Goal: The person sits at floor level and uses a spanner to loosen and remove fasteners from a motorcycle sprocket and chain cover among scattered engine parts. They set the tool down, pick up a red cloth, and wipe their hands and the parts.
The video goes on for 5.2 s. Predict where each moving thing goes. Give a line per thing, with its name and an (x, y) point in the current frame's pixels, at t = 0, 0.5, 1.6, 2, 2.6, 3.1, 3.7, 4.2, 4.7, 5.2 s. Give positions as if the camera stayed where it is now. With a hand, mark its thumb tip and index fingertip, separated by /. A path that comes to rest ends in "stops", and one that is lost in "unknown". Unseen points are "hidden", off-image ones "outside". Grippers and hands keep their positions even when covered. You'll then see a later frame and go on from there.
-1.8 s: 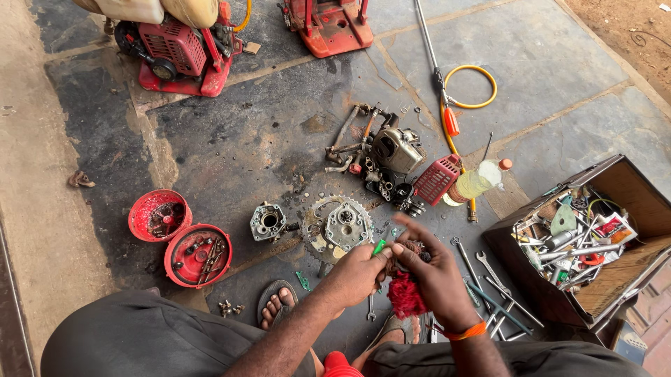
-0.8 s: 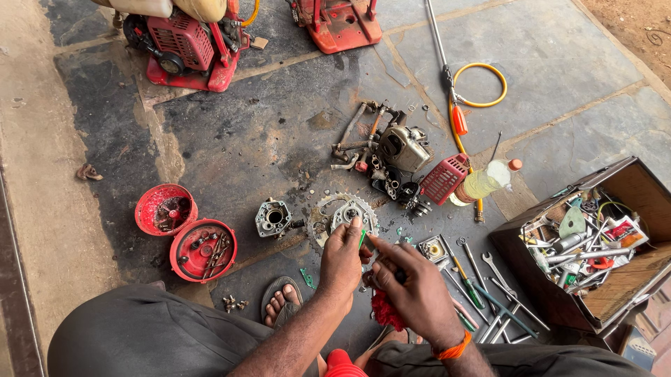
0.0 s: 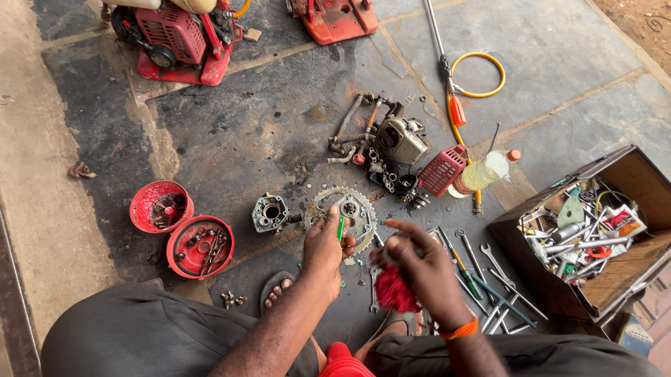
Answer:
red cloth rag: (395, 285) (367, 287) (463, 302) (457, 358) stops
green plastic scraper: (341, 227) hidden (351, 276) (364, 292) (411, 299) (401, 344) stops
crankcase half with shaft: (352, 215) (352, 215) (352, 215) (352, 215) (352, 215) (352, 215) (335, 265) (350, 247) (358, 248) (441, 260)
left hand: (335, 212)/(347, 224) (364, 247)/(373, 251) (347, 252)/(359, 244) (357, 268)/(364, 261) (231, 221)/(231, 201) (259, 245)/(251, 220) (254, 257)/(246, 228) (270, 267)/(260, 237) (270, 272)/(258, 240) (251, 282)/(242, 242)
right hand: (393, 240)/(386, 224) (364, 284)/(366, 246) (466, 275)/(485, 271) (379, 281)/(366, 279) (408, 277)/(407, 277) (387, 270)/(394, 272) (348, 273)/(347, 272) (363, 272)/(364, 262) (371, 269)/(373, 263) (451, 265)/(446, 263)

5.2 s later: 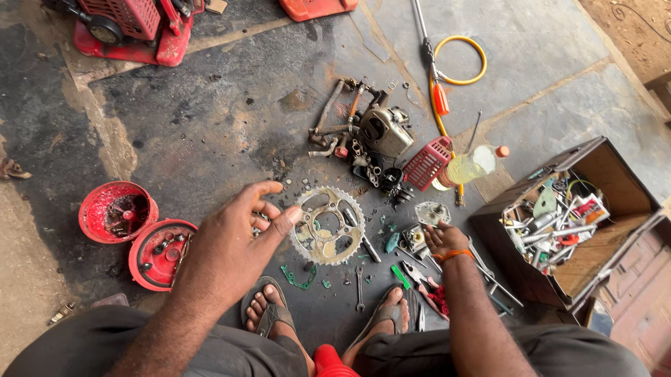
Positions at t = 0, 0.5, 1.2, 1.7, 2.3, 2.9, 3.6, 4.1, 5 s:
hollow crankcase half: hidden hidden hidden (415, 181) (468, 239) (474, 248) stops
steel tube socket: (370, 248) (370, 248) (370, 248) (370, 248) (370, 248) (280, 302) outside hidden hidden
left hand: (296, 214)/(276, 184) (282, 136)/(268, 129) (197, 124)/(193, 127) (222, 135)/(220, 134) (267, 157)/(251, 154) (279, 140)/(250, 133) outside outside outside/(231, 324)
right hand: (441, 217)/(436, 217) (418, 202)/(405, 202) (221, 234)/(218, 209) (397, 175)/(418, 172) (473, 227)/(493, 242) (363, 276)/(371, 270) outside/(200, 370) outside (397, 296)/(398, 297)

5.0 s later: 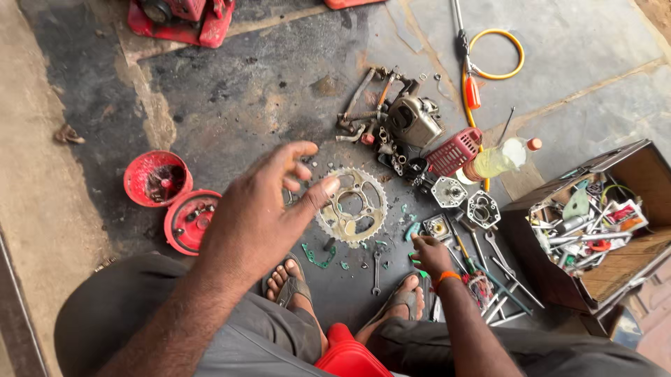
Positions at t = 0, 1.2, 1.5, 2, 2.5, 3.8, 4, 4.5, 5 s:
red cloth rag: (479, 290) (467, 227) (368, 178) (321, 227) (369, 179) (370, 196) (370, 220) (332, 263) (332, 199)
left hand: (331, 186)/(307, 151) (372, 171)/(350, 148) (321, 152)/(297, 139) (295, 141)/(275, 127) (307, 140)/(287, 128) (304, 159)/(285, 140) (298, 149)/(277, 128) (298, 153)/(278, 133) (308, 157)/(289, 134)
right hand: (411, 231)/(412, 236) (490, 217)/(478, 211) (373, 174)/(384, 157) (308, 222)/(308, 216) (357, 192)/(358, 181) (380, 208)/(379, 189) (366, 249)/(368, 230) (329, 266)/(320, 259) (332, 211)/(317, 195)

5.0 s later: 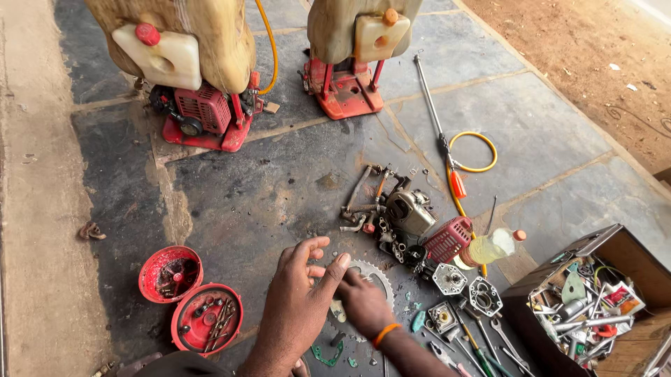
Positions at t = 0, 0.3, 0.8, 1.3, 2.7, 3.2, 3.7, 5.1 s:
red cloth rag: (344, 285) (362, 313) (345, 343) (336, 307) hidden hidden hidden outside
left hand: (344, 259)/(323, 237) (340, 263)/(321, 244) (349, 286)/(322, 268) (320, 276)/(325, 270) outside outside outside (500, 348)/(484, 343)
right hand: (348, 298)/(334, 283) (363, 324)/(357, 313) (348, 345)/(344, 336) (361, 328)/(329, 287) unknown

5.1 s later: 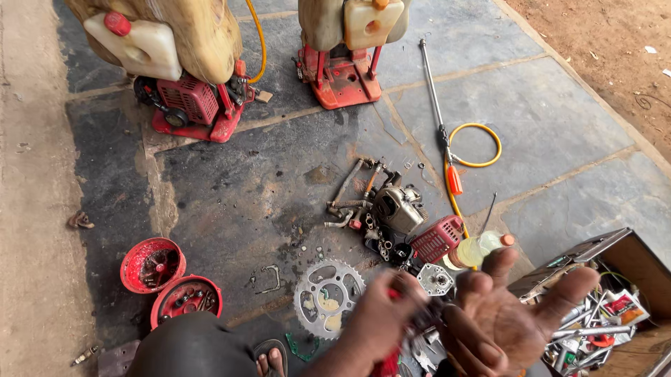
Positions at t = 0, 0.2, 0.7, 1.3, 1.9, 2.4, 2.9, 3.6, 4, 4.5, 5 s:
red cloth rag: (396, 330) (409, 307) (393, 348) (382, 369) (366, 325) (416, 281) (389, 303) (549, 308) (597, 322) (612, 350) (380, 320)
sprocket with stand legs: (330, 298) (330, 298) (330, 298) (330, 298) (330, 298) (330, 298) (330, 298) (331, 292) (267, 225) (198, 202) (199, 191)
left hand: (424, 286)/(417, 286) (428, 299)/(416, 283) (421, 361)/(419, 331) outside/(407, 369) (389, 293)/(380, 301) (378, 297)/(368, 267) (368, 332)/(334, 274) (338, 342)/(329, 309) (294, 260)/(274, 242) (241, 224)/(211, 197) (396, 273)/(396, 264)
right hand: (581, 287)/(495, 270) (576, 316)/(470, 293) (557, 296)/(488, 277) (545, 312)/(456, 301) (519, 320)/(388, 301) (418, 254)/(392, 260) (393, 276)/(379, 296) (569, 276)/(533, 274) (611, 299)/(577, 295) (642, 325)/(604, 316) (458, 301)/(439, 267)

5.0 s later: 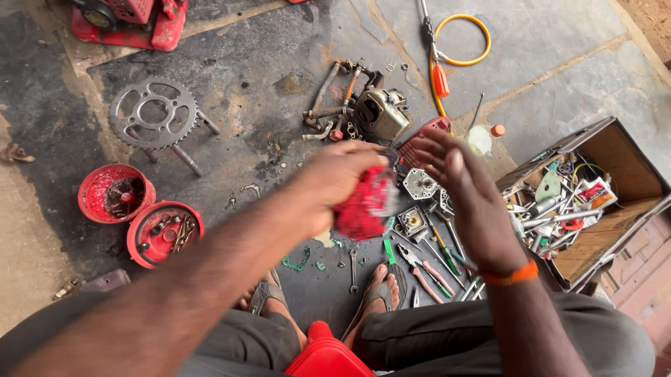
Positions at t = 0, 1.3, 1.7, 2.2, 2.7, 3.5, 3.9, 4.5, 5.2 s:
red cloth rag: (367, 202) (188, 158) (172, 157) (155, 168) (141, 150) (65, 118) (36, 121) (31, 107) (32, 104)
left hand: (381, 149)/(381, 146) (163, 97)/(175, 101) (139, 92)/(151, 97) (118, 99)/(136, 104) (92, 81)/(123, 85) outside/(40, 66) outside/(12, 69) outside/(14, 62) outside/(19, 63)
right hand: (450, 165)/(428, 140) (384, 236)/(392, 235) (377, 227)/(372, 230) (361, 258)/(373, 256) (328, 221)/(321, 227) (183, 235)/(189, 230) (205, 262)/(210, 256) (210, 273)/(213, 265) (224, 256)/(227, 247)

